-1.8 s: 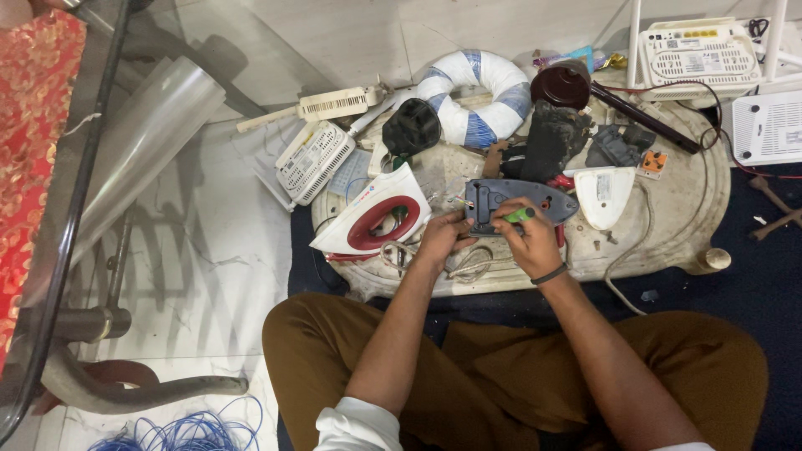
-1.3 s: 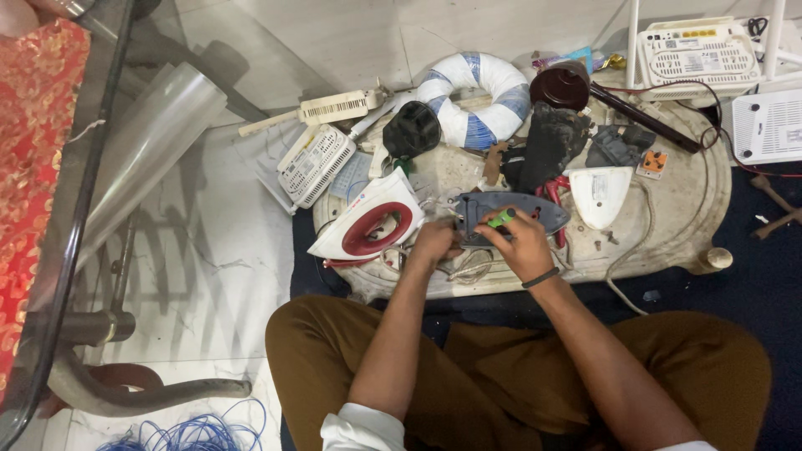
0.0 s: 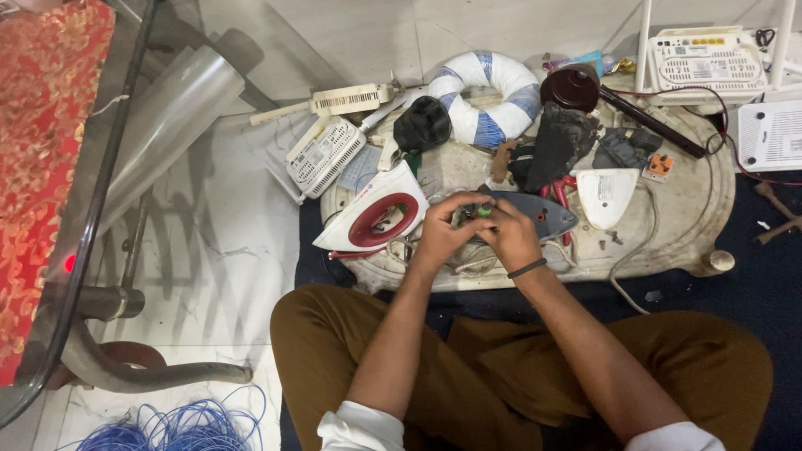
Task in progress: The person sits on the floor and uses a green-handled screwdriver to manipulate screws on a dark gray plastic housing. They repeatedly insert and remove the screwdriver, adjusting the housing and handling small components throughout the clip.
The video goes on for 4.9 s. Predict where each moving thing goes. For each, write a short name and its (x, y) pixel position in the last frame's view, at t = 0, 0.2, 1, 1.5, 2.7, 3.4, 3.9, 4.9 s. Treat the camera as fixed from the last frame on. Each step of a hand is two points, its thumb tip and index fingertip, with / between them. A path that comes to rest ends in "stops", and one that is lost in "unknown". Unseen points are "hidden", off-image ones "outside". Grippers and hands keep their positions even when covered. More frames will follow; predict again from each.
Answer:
left hand: (488, 223)/(487, 200) (487, 219)/(488, 200) (488, 225)/(486, 211) (484, 221)/(494, 207) (482, 222)/(468, 217) (480, 220)/(494, 216) (475, 216)/(480, 205) (473, 213)/(484, 208)

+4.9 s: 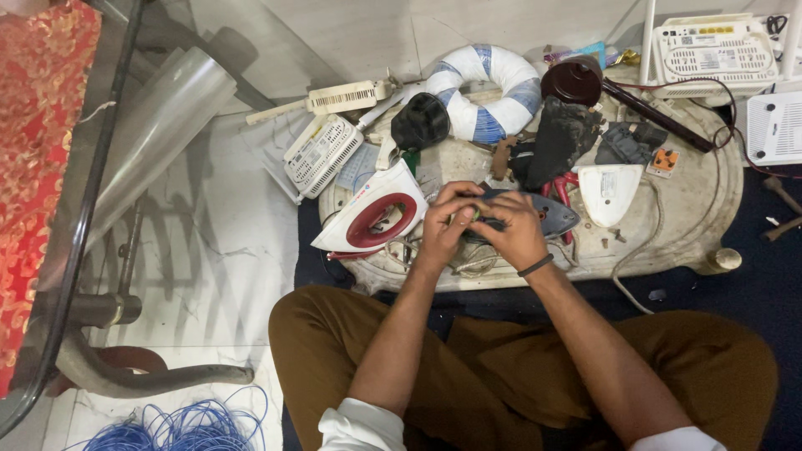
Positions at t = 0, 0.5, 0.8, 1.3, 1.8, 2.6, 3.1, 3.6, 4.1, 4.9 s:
left hand: (472, 211)/(483, 206) (485, 217)/(473, 204) (473, 211)/(476, 201) (487, 223)/(484, 209) (487, 222)/(490, 201) (480, 221)/(487, 206) (485, 222)/(492, 206) (487, 222)/(470, 214) (480, 218)/(491, 210) (476, 214)/(485, 206)
right hand: (472, 227)/(477, 207) (475, 223)/(487, 213) (473, 223)/(474, 212) (473, 230)/(477, 207) (473, 229)/(482, 222) (474, 228)/(487, 223) (472, 229)/(468, 213) (472, 225)/(480, 211) (475, 226)/(489, 219) (473, 225)/(476, 209)

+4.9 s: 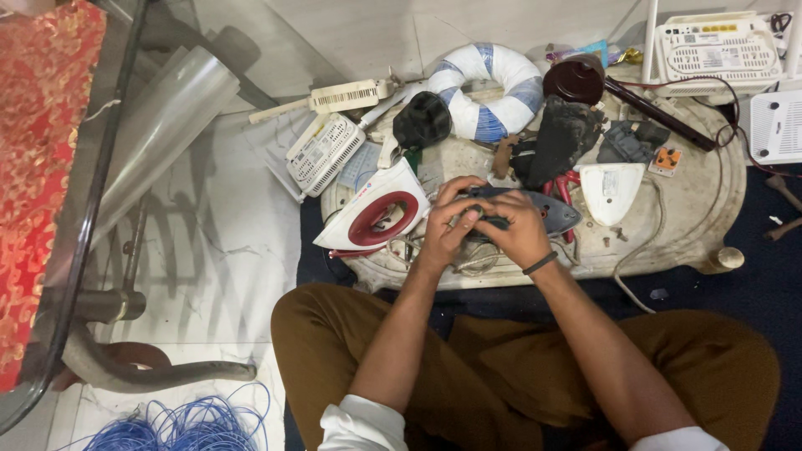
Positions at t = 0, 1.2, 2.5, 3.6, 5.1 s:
green-handled screwdriver: (476, 213) (475, 214) (463, 219) (474, 211) (517, 194)
dark gray plastic iron housing: (519, 213) (516, 214) (525, 229) (526, 227) (499, 223)
right hand: (475, 225)/(479, 209) (474, 227)/(486, 218) (476, 231)/(469, 218) (473, 223)/(475, 207) (505, 220)/(523, 196)

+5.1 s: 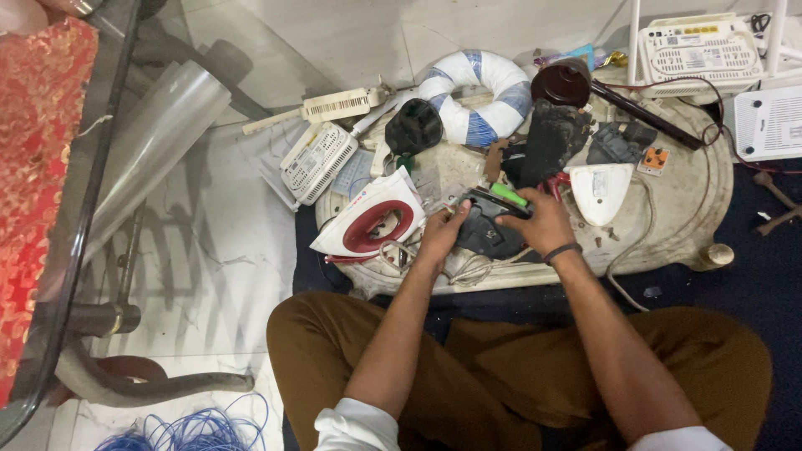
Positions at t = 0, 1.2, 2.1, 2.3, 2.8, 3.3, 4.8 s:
green-handled screwdriver: (508, 195) (544, 188) (521, 195) (523, 193) (520, 191) (531, 181) (502, 200)
dark gray plastic iron housing: (491, 224) (481, 209) (462, 198) (461, 195) (456, 191) (453, 192) (461, 197)
left hand: (466, 204)/(472, 218) (430, 190)/(442, 190) (450, 202)/(440, 186) (457, 203)/(453, 195) (484, 219)/(462, 197) (475, 219)/(445, 197) (486, 222)/(471, 204)
right hand: (497, 221)/(514, 197) (524, 195)/(528, 189) (511, 218)/(507, 210) (507, 212)/(504, 205) (505, 208)/(499, 203) (514, 194)/(511, 186) (498, 212)/(492, 217)

